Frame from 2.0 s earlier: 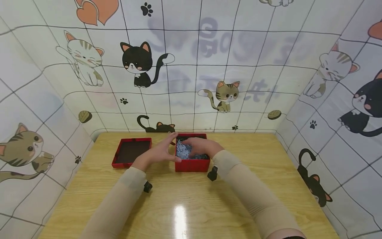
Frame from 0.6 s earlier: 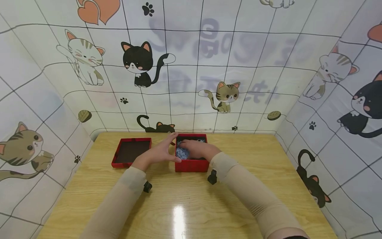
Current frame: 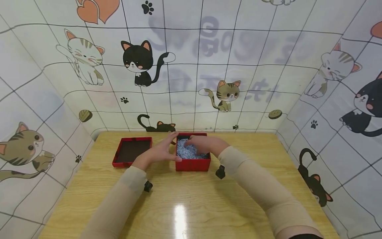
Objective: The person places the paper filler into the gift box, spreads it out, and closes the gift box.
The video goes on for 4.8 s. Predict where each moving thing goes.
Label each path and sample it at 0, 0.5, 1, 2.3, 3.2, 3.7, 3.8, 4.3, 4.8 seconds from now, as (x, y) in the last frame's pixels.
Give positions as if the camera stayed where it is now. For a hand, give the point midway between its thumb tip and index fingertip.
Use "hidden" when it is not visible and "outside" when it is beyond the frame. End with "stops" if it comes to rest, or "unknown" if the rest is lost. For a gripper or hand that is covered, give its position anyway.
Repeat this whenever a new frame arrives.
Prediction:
right hand: (192, 151) (189, 152) (193, 150) (184, 152) (181, 148) (188, 149) (190, 150) (188, 152) (194, 142)

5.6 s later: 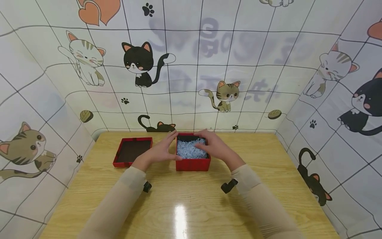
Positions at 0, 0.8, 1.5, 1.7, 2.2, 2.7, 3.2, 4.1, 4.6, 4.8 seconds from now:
red gift box lid with bow: (133, 151) (133, 151) (133, 151) (133, 151) (134, 152) (134, 152) (133, 152) (135, 145) (135, 140) (136, 137)
left hand: (183, 144) (159, 141) (136, 144) (131, 146) (126, 151) (124, 154) (123, 156) (123, 148) (124, 143) (124, 140)
right hand: (196, 140) (169, 144) (149, 148) (147, 149) (149, 153) (148, 153) (147, 154) (149, 147) (150, 141) (152, 138)

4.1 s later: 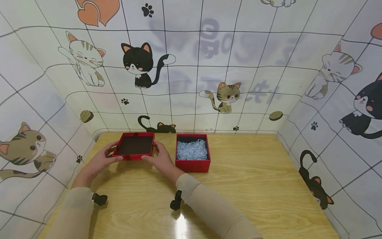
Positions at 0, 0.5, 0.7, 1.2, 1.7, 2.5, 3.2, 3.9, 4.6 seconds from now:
red gift box lid with bow: (134, 145) (135, 140) (135, 138) (142, 134) (156, 133) (175, 136) (187, 138) (189, 139) (191, 138)
left hand: (123, 149) (123, 143) (124, 141) (131, 137) (144, 137) (164, 139) (176, 140) stops
right hand: (149, 148) (150, 141) (151, 139) (159, 134) (172, 135) (191, 139) (204, 141) (206, 144) (210, 143)

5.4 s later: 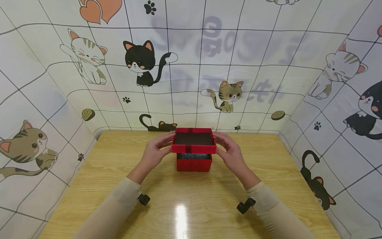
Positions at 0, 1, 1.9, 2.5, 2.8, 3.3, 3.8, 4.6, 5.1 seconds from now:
left hand: (177, 141) (179, 138) (179, 137) (180, 140) (180, 142) (182, 145) stops

